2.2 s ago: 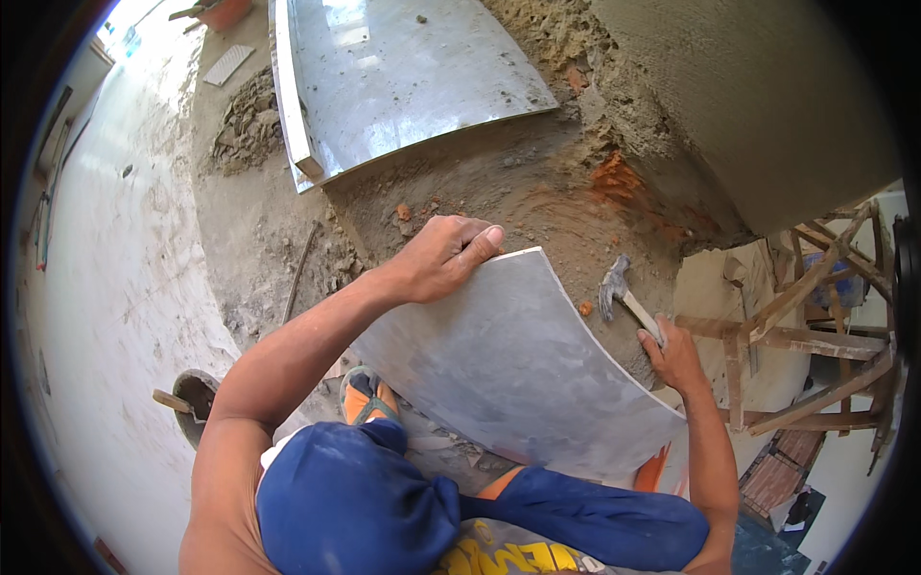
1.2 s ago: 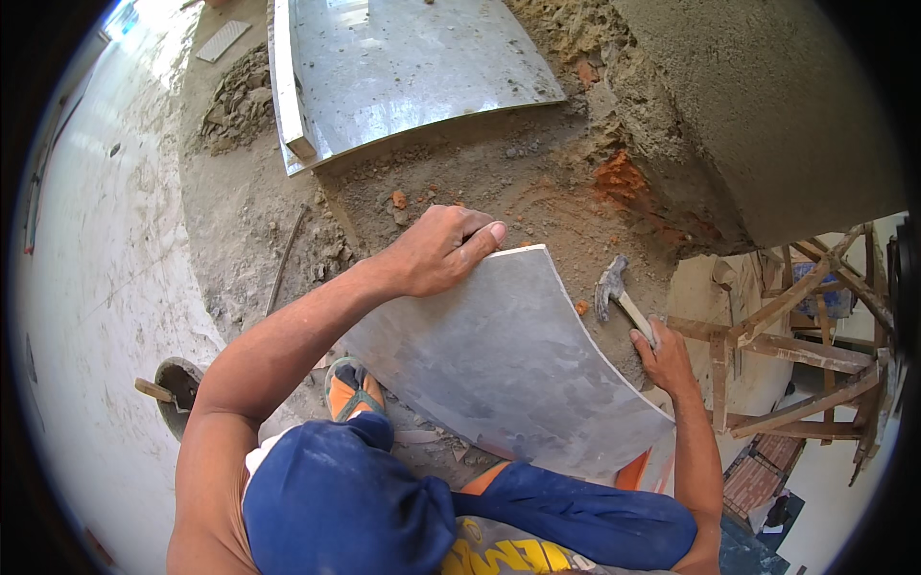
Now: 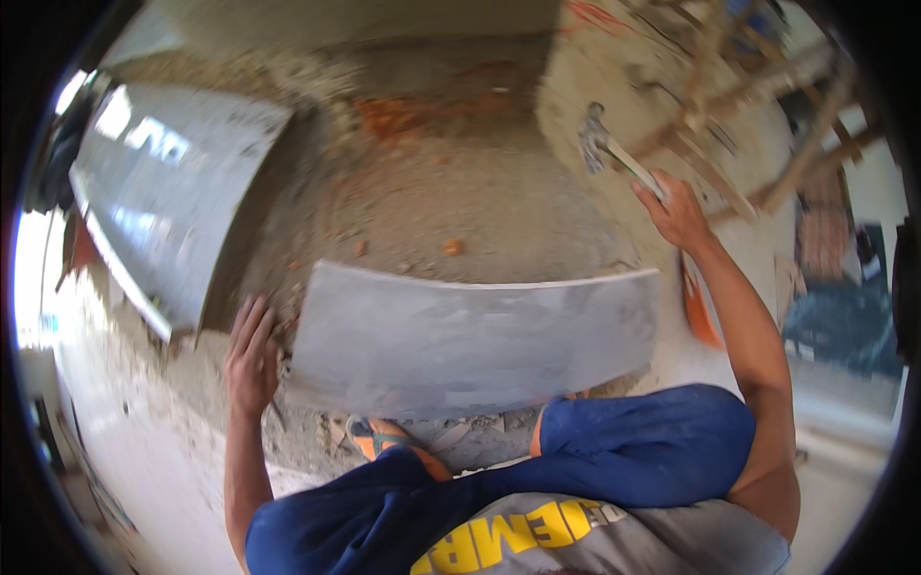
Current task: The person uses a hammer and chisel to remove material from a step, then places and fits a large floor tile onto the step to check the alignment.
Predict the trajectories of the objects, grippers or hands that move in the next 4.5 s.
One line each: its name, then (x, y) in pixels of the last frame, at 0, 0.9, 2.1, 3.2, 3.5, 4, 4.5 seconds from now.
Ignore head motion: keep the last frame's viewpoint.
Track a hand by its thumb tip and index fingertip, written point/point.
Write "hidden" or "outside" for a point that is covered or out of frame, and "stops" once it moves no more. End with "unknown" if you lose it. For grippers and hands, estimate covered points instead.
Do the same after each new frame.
large grey floor tile: (468, 345) (468, 345) (468, 345) (450, 346) (437, 336) (418, 280) (395, 265)
claw hammer with white handle: (619, 152) (672, 159) (223, 388) (239, 412) stops
left hand: (269, 334)/(272, 311) (227, 352)/(224, 348) (234, 389)/(235, 398) (313, 397)/(325, 383) (293, 413)/(305, 403) (252, 396)/(263, 389) (237, 358)/(246, 348)
right hand: (636, 187)/(649, 192) (679, 194)/(681, 197) (573, 195)/(572, 176) (647, 308)/(643, 320) (668, 289)/(661, 302) (625, 173)/(631, 205) (592, 164)/(595, 186)

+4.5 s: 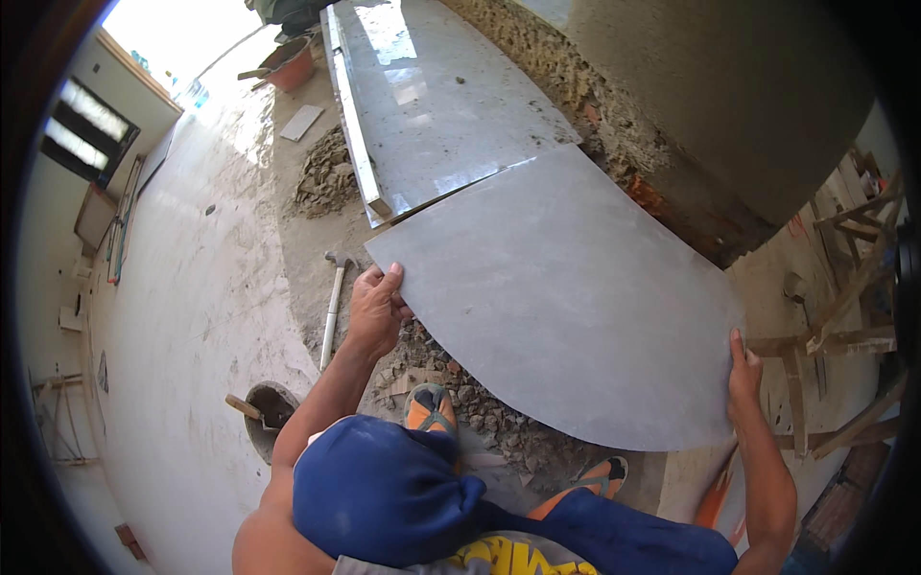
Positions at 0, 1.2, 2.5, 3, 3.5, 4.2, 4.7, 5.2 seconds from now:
large grey floor tile: (568, 302) (582, 300) (596, 301) (600, 306) (611, 318) (580, 307) stops
left hand: (396, 264)/(405, 264) (387, 245)/(401, 240) (384, 246)/(395, 241) (378, 245)/(388, 242) (379, 239)/(391, 237) (402, 241)/(411, 237) stops

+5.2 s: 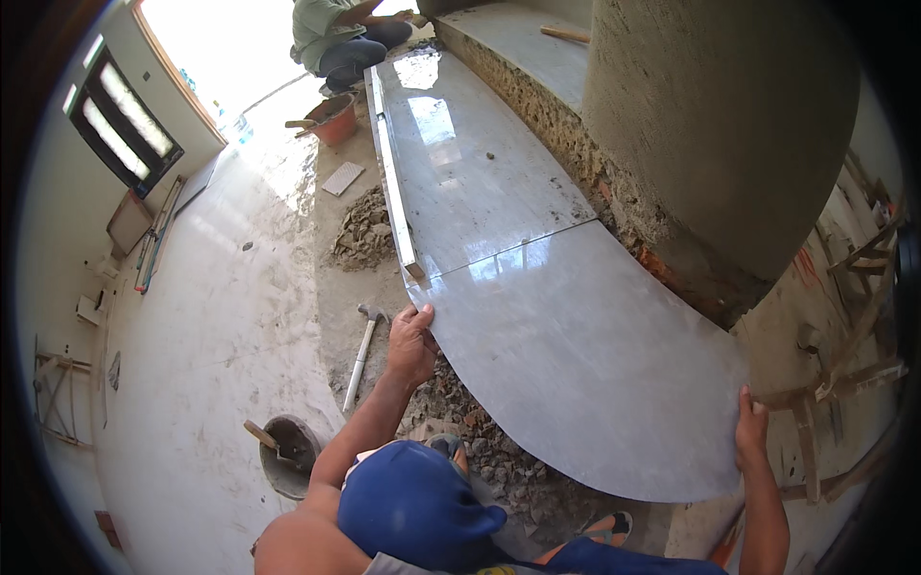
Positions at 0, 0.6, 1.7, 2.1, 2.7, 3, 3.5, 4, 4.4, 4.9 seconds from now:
large grey floor tile: (590, 362) (588, 362) (588, 363) (595, 359) (601, 367) (595, 362) (582, 368) (576, 388) (577, 410) (535, 465)
left hand: (430, 304)/(440, 298) (429, 304)/(439, 299) (427, 304)/(437, 299) (420, 303)/(431, 300) (415, 301)/(425, 302) (418, 301)/(429, 299) (426, 305)/(436, 301) (418, 344)/(432, 340) (388, 373)/(424, 373) (360, 373)/(393, 371)
right hand: (746, 385)/(737, 412) (749, 384)/(736, 407) (746, 385)/(736, 407) (747, 385)/(740, 416) (740, 387)/(734, 419) (743, 385)/(733, 415) (742, 387)/(732, 410) (741, 415)/(732, 428) (743, 450)/(742, 452) (678, 525)/(711, 510)

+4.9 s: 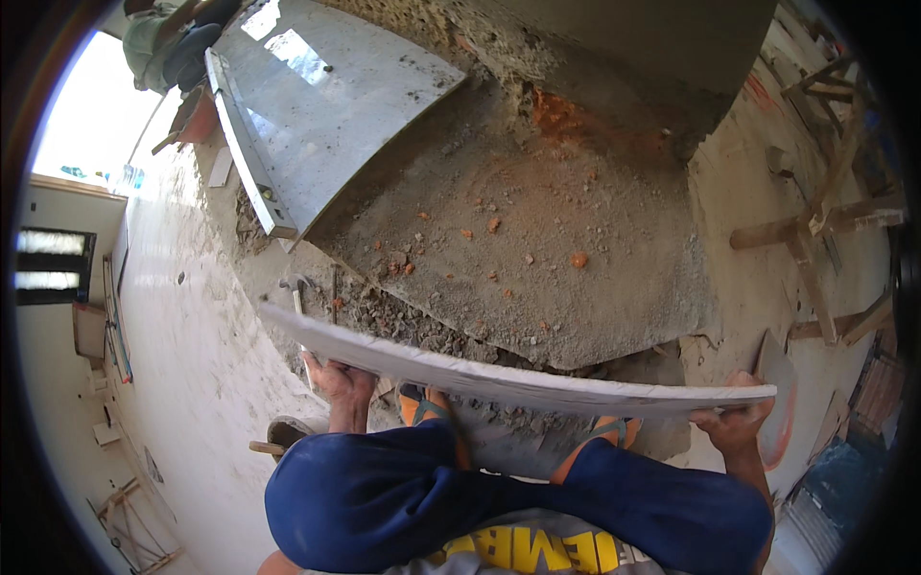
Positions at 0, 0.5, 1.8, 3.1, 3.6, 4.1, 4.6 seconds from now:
large grey floor tile: (504, 385) (495, 415) (482, 373) (473, 391) (442, 391) (451, 393) (440, 385)
left hand: (306, 350)/(336, 331) (318, 323)/(343, 316) (220, 369)/(211, 311) (438, 416)/(361, 362) (433, 420)/(356, 371) (431, 424)/(356, 370) (432, 415)/(357, 367)
right hand: (690, 415)/(725, 388) (694, 445)/(715, 430) (673, 437)/(695, 423) (493, 275)/(484, 211) (401, 296)/(380, 247) (425, 223)/(415, 183) (411, 225)/(400, 174)

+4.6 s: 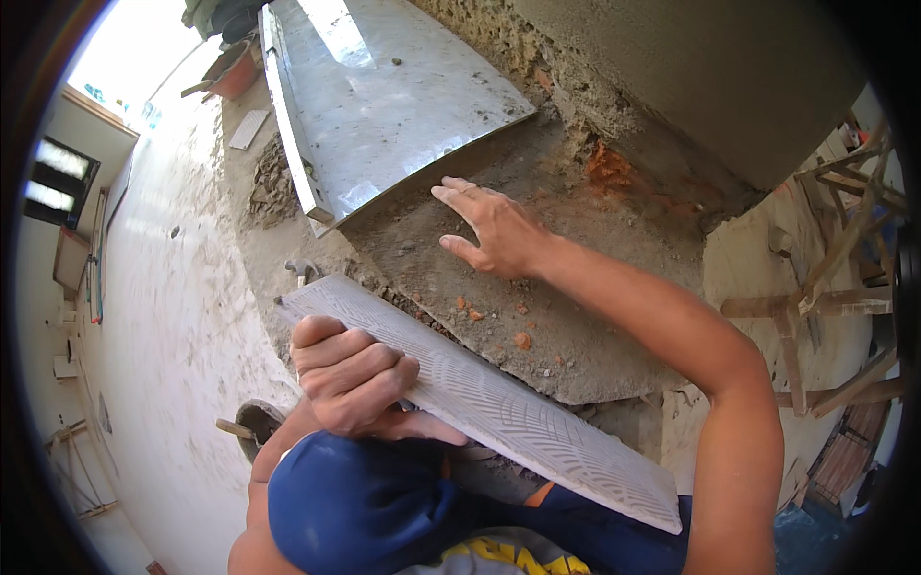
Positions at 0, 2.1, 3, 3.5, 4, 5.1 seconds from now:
large grey floor tile: (482, 402) (514, 380) (545, 348) (449, 336) (480, 355) (497, 368)
left hand: (467, 431)/(398, 373) (506, 387)/(420, 350) (308, 273)/(301, 194) (505, 76)/(495, 90) (564, 69)/(575, 87) (560, 86)/(564, 87)
right hand: (449, 239)/(447, 186) (623, 486)/(632, 422) (604, 456)/(601, 419) (585, 443)/(594, 405) (585, 426)/(603, 399) (587, 422)/(598, 382)

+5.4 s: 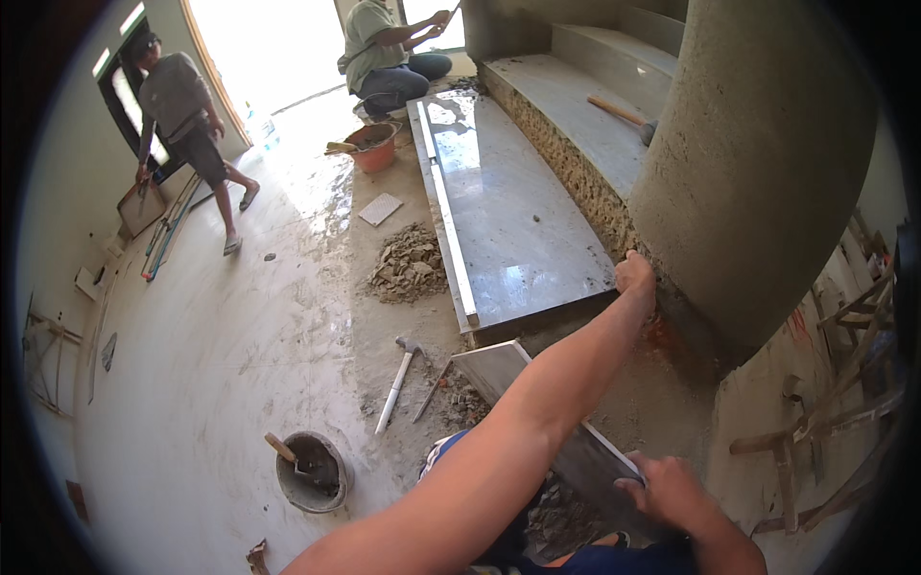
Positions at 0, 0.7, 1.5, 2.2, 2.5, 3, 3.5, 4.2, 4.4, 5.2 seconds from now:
left hand: (637, 253)/(636, 267) (625, 239)/(631, 256) (624, 244)/(637, 272) (624, 245)/(633, 262) (624, 245)/(631, 263) (625, 241)/(630, 259) (623, 243)/(631, 259) (636, 243)/(644, 260) (629, 242)/(639, 258) (641, 244)/(645, 258)

